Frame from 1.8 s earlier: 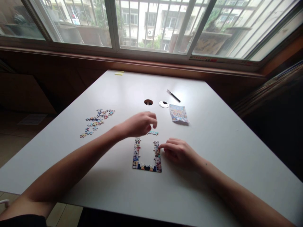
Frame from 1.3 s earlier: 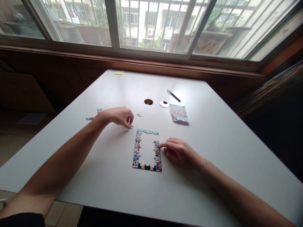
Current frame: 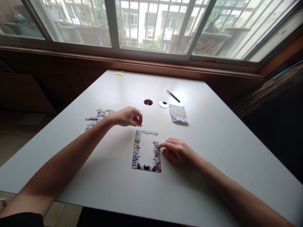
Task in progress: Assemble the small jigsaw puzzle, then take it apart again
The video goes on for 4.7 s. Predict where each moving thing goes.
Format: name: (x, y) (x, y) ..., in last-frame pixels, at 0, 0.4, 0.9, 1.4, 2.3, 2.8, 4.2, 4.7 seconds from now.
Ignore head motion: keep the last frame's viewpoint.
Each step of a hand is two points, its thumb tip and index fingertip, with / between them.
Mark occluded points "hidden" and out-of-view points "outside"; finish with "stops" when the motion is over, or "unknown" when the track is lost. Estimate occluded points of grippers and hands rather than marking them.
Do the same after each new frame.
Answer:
puzzle edge piece: (140, 125) (141, 123) (144, 125) (156, 138) (156, 140) hidden (156, 140) (156, 140)
light blue puzzle edge piece: (139, 115) (139, 115) (139, 115) (139, 115) (139, 115) (139, 115) (153, 129) (155, 133)
left hand: (137, 124)/(139, 125) (139, 124)/(142, 122) (144, 125)/(147, 126) (154, 138)/(159, 142) (157, 141)/(155, 145) (153, 144)/(151, 147) (153, 130)/(156, 128) (156, 137)/(156, 134)

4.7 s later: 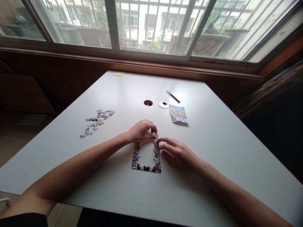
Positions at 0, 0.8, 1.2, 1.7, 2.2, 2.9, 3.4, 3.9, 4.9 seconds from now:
left hand: (156, 138)/(156, 135) (154, 135)/(157, 136) (154, 136)/(156, 137) (154, 137)/(153, 139) (154, 138)/(155, 140) (155, 137)/(157, 139) (154, 135)/(154, 139) (157, 136)/(156, 139) (150, 130)/(152, 129)

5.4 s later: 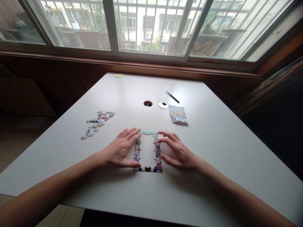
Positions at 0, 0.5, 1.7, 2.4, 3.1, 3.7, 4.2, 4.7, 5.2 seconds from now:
pile of loose puzzle pieces: (98, 123) (98, 123) (101, 120) (125, 127) (118, 123) stops
small pale blue puzzle piece: hidden hidden hidden hidden hidden (116, 128) (123, 126) (139, 136) (142, 135)
left hand: (140, 168)/(143, 137) (139, 168)/(143, 139) (110, 126)/(109, 111) (135, 129)/(138, 119) (115, 117)/(117, 117) (116, 130)/(116, 130) (126, 127)/(128, 129) (139, 137)/(140, 134) (135, 138)/(140, 139)
right hand: (163, 156)/(159, 144) (159, 166)/(157, 148) (162, 155)/(165, 148) (164, 152)/(166, 147) (167, 147)/(169, 147) (167, 146)/(169, 147) (166, 146)/(167, 145) (142, 140)/(139, 138) (147, 136)/(147, 135)

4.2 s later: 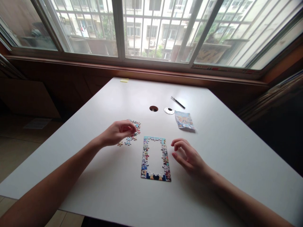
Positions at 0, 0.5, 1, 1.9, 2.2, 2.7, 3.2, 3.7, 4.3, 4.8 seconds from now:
small pale blue puzzle piece: (133, 131) (149, 142) stops
small light blue puzzle piece: (128, 143) (128, 143) (128, 143) (128, 143) (128, 143) (128, 143) (128, 143) (128, 143) (129, 149) (132, 145)
left hand: (135, 133)/(137, 134) (148, 144)/(149, 140) (143, 144)/(148, 145) (144, 147)/(149, 148) (143, 147)/(149, 148) (123, 123)/(125, 123) (128, 141)/(124, 141) (128, 141)/(129, 142) (128, 148)/(128, 148) (131, 146)/(134, 147)
right hand: (175, 153)/(176, 153) (152, 147)/(149, 145) (155, 142)/(155, 141) (156, 141)/(152, 141) (159, 141)/(150, 143) (169, 132)/(168, 131) (169, 132)/(168, 131) (169, 132)/(168, 131) (168, 131)/(167, 130) (161, 139)/(159, 139)

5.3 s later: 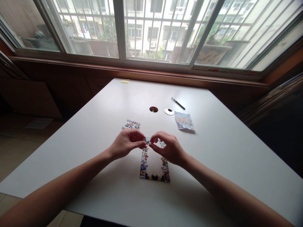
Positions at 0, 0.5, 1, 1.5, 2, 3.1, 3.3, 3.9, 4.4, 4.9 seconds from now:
small light blue puzzle piece: (147, 141) (155, 141) (155, 142) (155, 142) (155, 142) (155, 142) (155, 142) (156, 141) (149, 141) (149, 140)
left hand: (147, 145)/(146, 140) (146, 147)/(149, 144) (146, 151)/(151, 147) (146, 151)/(151, 147) (146, 151)/(151, 147) (146, 151)/(151, 147) (146, 151)/(151, 147) (146, 150)/(151, 146) (149, 143)/(149, 143) (147, 141)/(149, 139)
right hand: (151, 146)/(151, 145) (160, 141)/(159, 142) (160, 144)/(159, 144) (161, 143)/(160, 145) (161, 143)/(159, 144) (160, 143)/(159, 144) (160, 143)/(159, 144) (159, 142)/(159, 142) (150, 147)/(151, 148) (154, 141)/(153, 143)

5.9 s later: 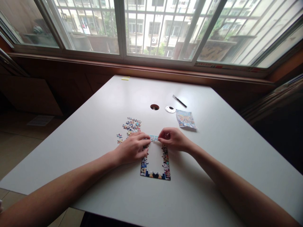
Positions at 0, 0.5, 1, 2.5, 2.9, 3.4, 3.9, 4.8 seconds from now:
small blue patterned puzzle piece: hidden hidden hidden (128, 141) (136, 138) (149, 140) (162, 138) (162, 138)
left hand: (148, 149)/(153, 145) (148, 149)/(153, 145) (148, 149)/(153, 145) (129, 141)/(128, 143) (136, 139)/(137, 139) (150, 142)/(148, 141) (149, 150)/(153, 142) (149, 155)/(153, 148)
right hand: (160, 140)/(160, 141) (161, 141)/(160, 142) (160, 141)/(155, 141) (165, 131)/(163, 130) (163, 132)/(161, 132) (153, 144)/(151, 141) (164, 140)/(164, 138) (165, 137)/(163, 136)

